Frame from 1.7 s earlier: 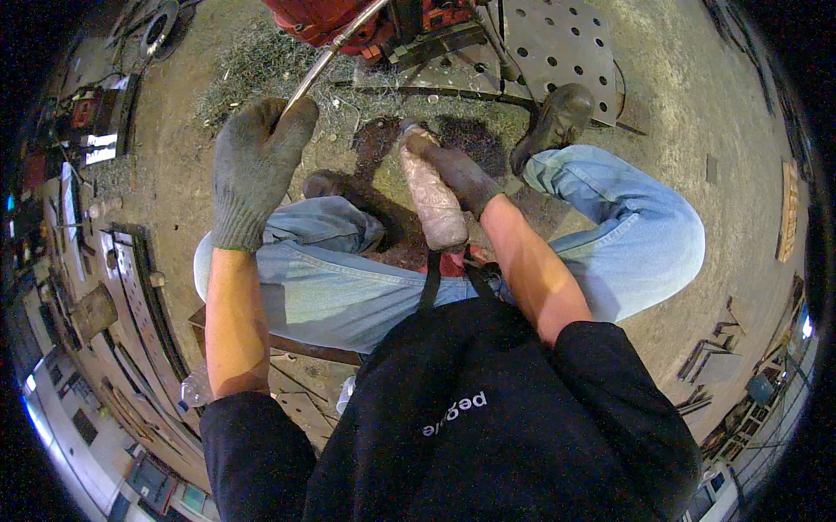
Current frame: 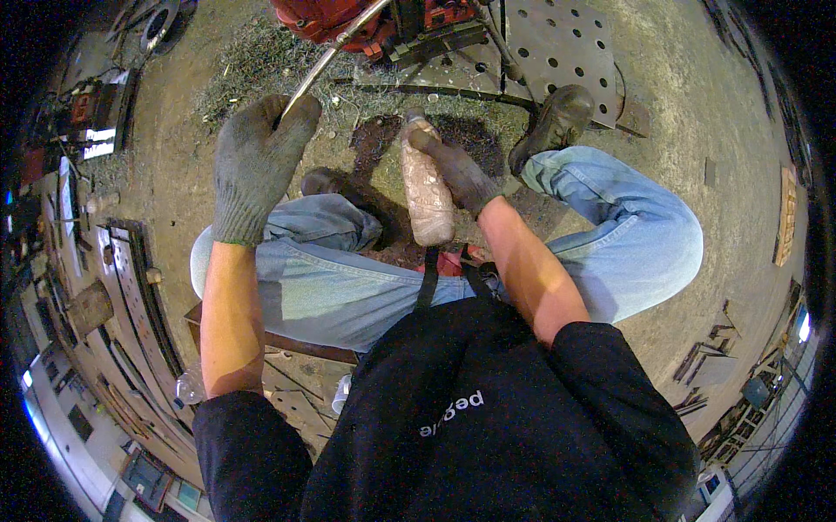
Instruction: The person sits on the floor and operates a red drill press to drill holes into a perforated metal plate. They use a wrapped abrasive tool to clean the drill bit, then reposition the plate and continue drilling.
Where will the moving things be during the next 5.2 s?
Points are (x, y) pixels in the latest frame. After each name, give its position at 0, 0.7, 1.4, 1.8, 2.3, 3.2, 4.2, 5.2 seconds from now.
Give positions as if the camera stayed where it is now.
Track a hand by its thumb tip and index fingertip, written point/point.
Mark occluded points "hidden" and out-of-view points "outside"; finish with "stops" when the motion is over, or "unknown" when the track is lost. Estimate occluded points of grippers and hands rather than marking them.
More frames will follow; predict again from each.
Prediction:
dirty plastic bottle: (426, 185) (429, 190) (435, 191) (437, 186) (435, 189) (421, 189) (420, 188) (443, 187)
red magnetic drill press: (370, 23) (370, 24) (389, 29) (390, 27) (391, 29) (353, 17) (344, 11) outside
left hand: (315, 101)/(291, 131) (319, 101)/(296, 129) (321, 101)/(299, 123) (323, 99)/(304, 113) (323, 100)/(306, 115) (311, 102)/(290, 136) (310, 113)/(296, 123) (335, 109)/(322, 119)
right hand: (414, 135)/(412, 159) (412, 144)/(416, 161) (410, 142)/(419, 166) (417, 147)/(419, 158) (417, 139)/(415, 157) (410, 138)/(409, 162) (402, 146)/(401, 160) (418, 139)/(416, 152)

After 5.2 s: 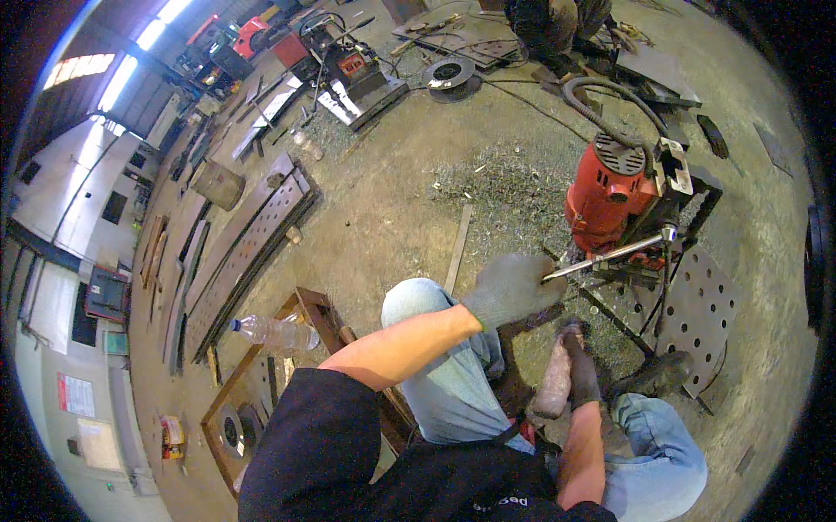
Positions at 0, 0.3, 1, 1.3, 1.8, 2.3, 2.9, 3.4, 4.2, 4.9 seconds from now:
dirty plastic bottle: (556, 376) (557, 374) (563, 376) (564, 367) (674, 351) (742, 480) (621, 455) stops
red magnetic drill press: (624, 209) (625, 203) (624, 204) (630, 198) (629, 201) (625, 203) (640, 201) (634, 192) (663, 176) (694, 193)
left hand: (560, 285)/(543, 281) (562, 284)/(543, 282) (562, 288)/(546, 283) (567, 285)/(552, 280) (555, 239)/(569, 249) (788, 269)/(786, 254) (742, 349)/(741, 339) (575, 318)/(572, 318) (520, 235)/(514, 229) (460, 269)/(452, 269)
right hand: (571, 333)/(560, 340) (573, 331)/(560, 332) (580, 332)/(562, 334) (585, 334)/(572, 330) (699, 345)/(710, 333) unknown

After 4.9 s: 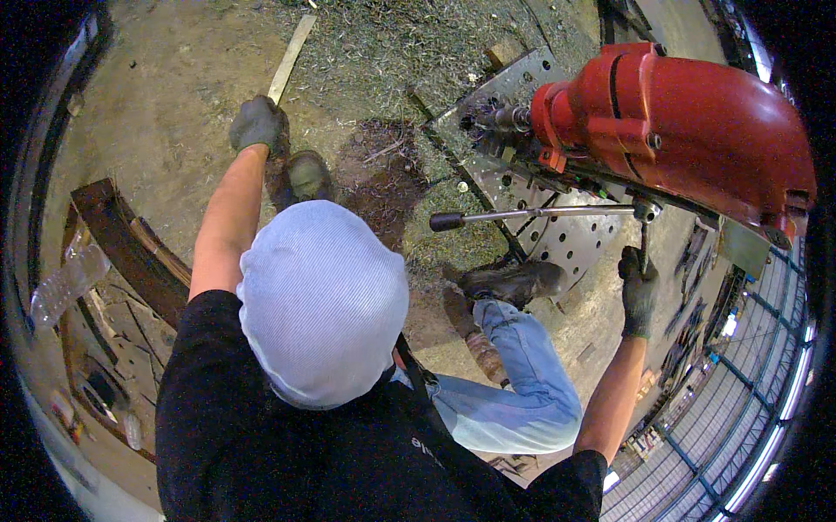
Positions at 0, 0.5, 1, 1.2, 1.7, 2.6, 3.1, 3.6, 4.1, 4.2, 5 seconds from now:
red magnetic drill press: (653, 144) (645, 125) (578, 119) (555, 94) (561, 105) (581, 125) (585, 110) (593, 114) (596, 92) (608, 125) (603, 110)
flat metal strip: (290, 61) (327, 64) (396, 42) (363, 72) (441, 195) (381, 94) (432, 125) (350, 40) (320, 42) (331, 40) (295, 85)
left hand: (278, 110)/(267, 108) (297, 110)/(286, 99) (342, 56)/(333, 48) (360, 113)/(346, 114) (415, 237)/(404, 232) (381, 127)/(369, 125) (421, 166)/(403, 162) (362, 78)/(351, 81) (315, 80)/(306, 78) (328, 70)/(317, 69) (374, 143)/(369, 136)
right hand: (630, 253)/(623, 254) (620, 242)/(619, 245) (620, 236)/(624, 233) (616, 224)/(620, 218) (616, 227)/(621, 221) (619, 235)/(618, 234) (618, 225)/(628, 223) (619, 230)/(622, 229) (616, 220)/(618, 220) (621, 241)/(624, 240) (617, 231)/(621, 233)

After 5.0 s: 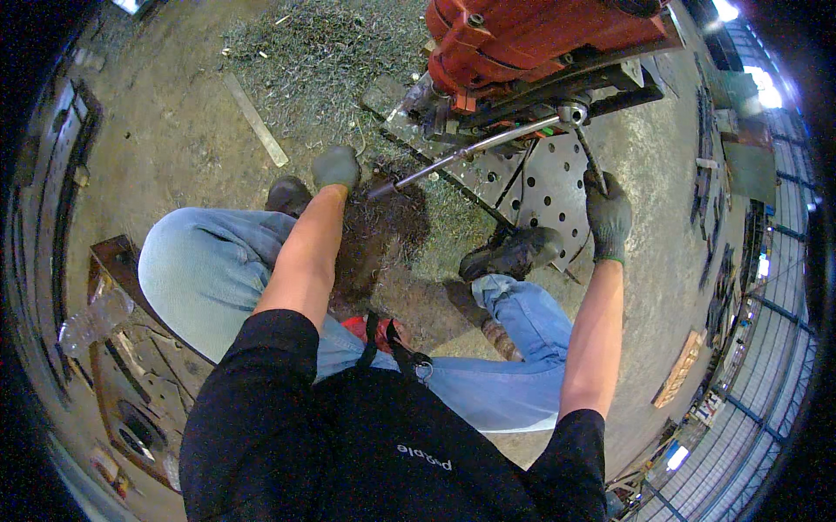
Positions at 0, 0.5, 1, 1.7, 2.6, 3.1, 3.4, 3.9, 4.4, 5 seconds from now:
red magnetic drill press: (536, 63) (521, 68) (517, 68) (514, 68) (517, 68) (511, 65) (511, 66) (506, 68) (509, 72) (487, 39)
left hand: (349, 159)/(344, 155) (356, 140)/(339, 134) (309, 88)/(304, 82) (390, 122)/(383, 110) (399, 117)/(394, 109) (396, 119)/(391, 111) (396, 119)/(389, 114) (394, 120)/(386, 109) (358, 98)/(347, 94) (334, 92)/(319, 83)
right hand: (589, 172)/(598, 177) (588, 175)/(595, 175) (586, 170)/(596, 169) (586, 172)/(593, 170) (584, 175)/(591, 174) (581, 172)/(590, 174) (580, 173)/(591, 174) (580, 173)/(593, 170) (578, 174)/(587, 175) (596, 162)/(589, 153)

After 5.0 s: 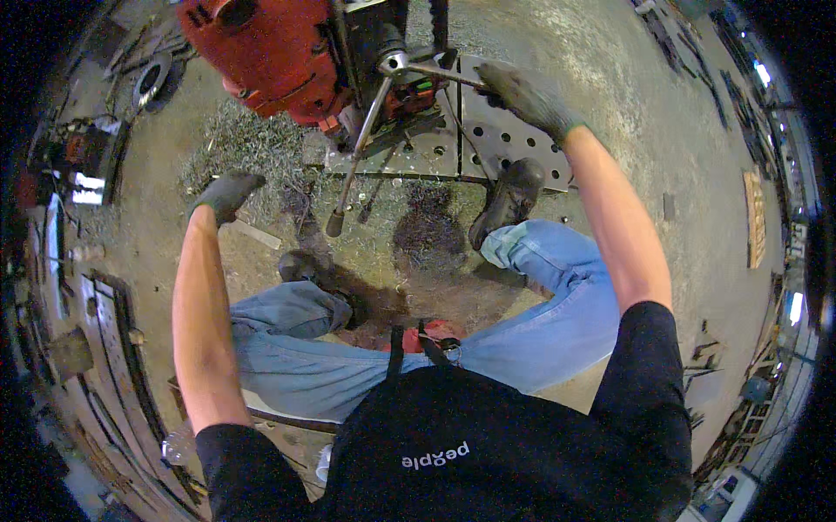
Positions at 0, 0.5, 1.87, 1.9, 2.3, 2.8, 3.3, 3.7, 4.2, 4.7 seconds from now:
red magnetic drill press: (320, 63) (300, 55) (307, 62) (305, 62) (304, 61) (331, 77) (349, 79) (325, 85) (355, 75) (374, 55)
left hand: (263, 179)/(255, 178) (355, 218)/(343, 216) (355, 215)/(346, 218) (355, 215)/(346, 217) (360, 217)/(343, 215) (362, 212)/(351, 208) (269, 141)/(276, 132) (156, 122)/(167, 84) (243, 13)/outside outside
right hand: (482, 74)/(483, 71) (464, 101)/(476, 76) (390, 155)/(393, 150) (391, 153)/(395, 146) (388, 133)/(395, 118) (471, 86)/(489, 66) (536, 73)/(556, 67) (560, 74)/(586, 71) (559, 78)/(587, 79) (575, 142)/(605, 146)

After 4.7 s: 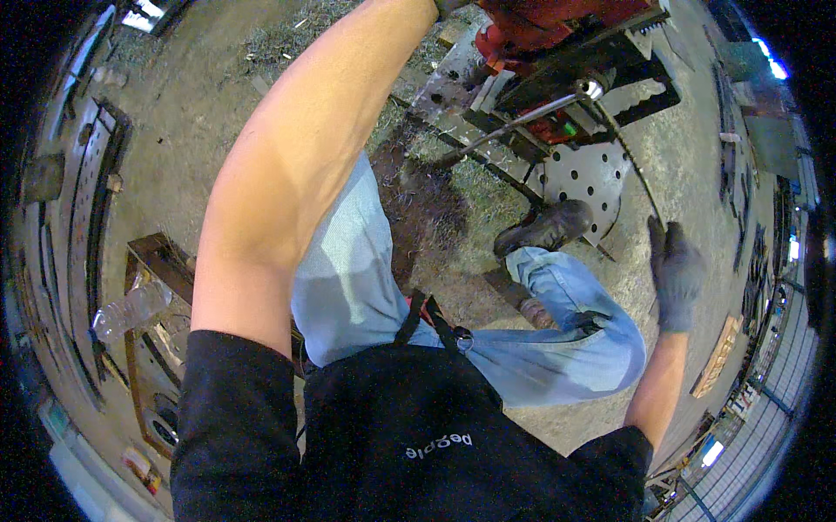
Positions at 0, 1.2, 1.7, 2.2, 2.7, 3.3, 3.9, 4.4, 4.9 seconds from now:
red magnetic drill press: (568, 55) (572, 105) (603, 113) (624, 121) (648, 127) (645, 106) (670, 151) (658, 168) (671, 160)
flat metal strip: (324, 101) (324, 101) (324, 101) (324, 101) (324, 101) (324, 101) (315, 56) (315, 47) (335, 17)
left hand: outside (616, 30)/outside (655, 88)/outside (683, 81)/(660, 27) (688, 77)/(656, 28) (276, 142)/(272, 140) (301, 130)/(280, 141) (296, 131)/(283, 144) (260, 122)/(260, 131)
right hand: (652, 222)/(667, 238) (692, 233)/(702, 244) (694, 239)/(703, 247) (715, 223)/(722, 224) (673, 265)/(682, 282) (668, 254)/(677, 265) (677, 268)/(688, 282) (680, 278)/(685, 282) (679, 266)/(685, 276)

